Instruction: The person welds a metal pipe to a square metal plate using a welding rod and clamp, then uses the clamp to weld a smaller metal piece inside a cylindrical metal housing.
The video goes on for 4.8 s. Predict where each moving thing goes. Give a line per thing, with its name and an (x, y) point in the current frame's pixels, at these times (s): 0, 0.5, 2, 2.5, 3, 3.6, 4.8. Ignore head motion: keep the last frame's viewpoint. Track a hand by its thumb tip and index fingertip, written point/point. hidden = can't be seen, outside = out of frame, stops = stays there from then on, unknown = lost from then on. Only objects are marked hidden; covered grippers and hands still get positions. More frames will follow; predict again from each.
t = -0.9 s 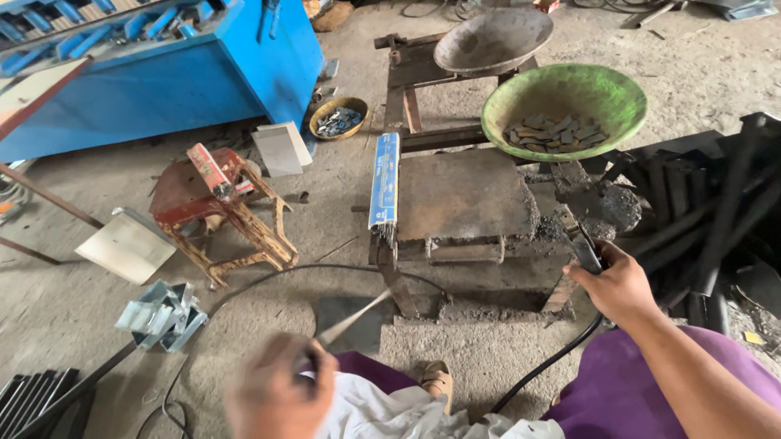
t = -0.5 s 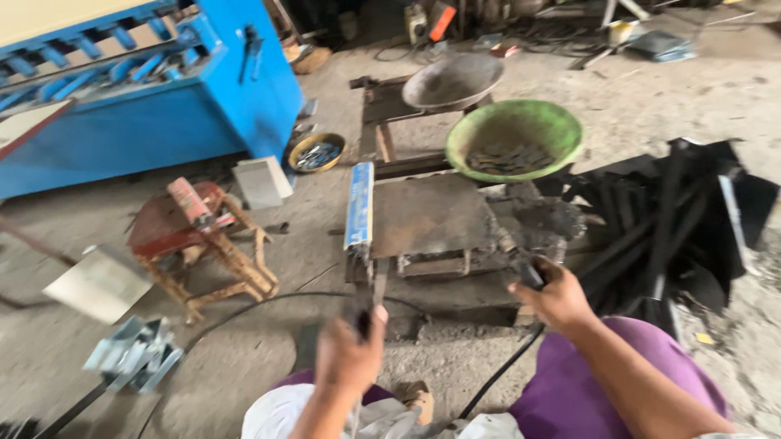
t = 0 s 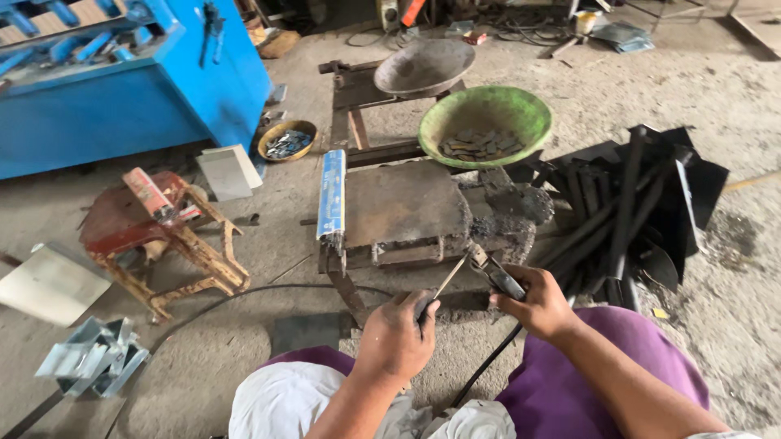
welding electrode clamp with black cable: (498, 276) (506, 270) (673, 395) (669, 364) (669, 364) (669, 364) hidden
black-handled metal chisel: (439, 290) (451, 285) (389, 266) hidden hidden (421, 294) hidden
dark rectangular metal plate: hidden hidden hidden outside outside outside (407, 236)
left hand: (433, 303)/(428, 296) (443, 302)/(439, 290) (405, 274)/(403, 267) unknown
right hand: (493, 300)/(499, 269) (499, 299)/(503, 275) (667, 395)/(642, 412) outside outside outside (537, 209)/(517, 205)

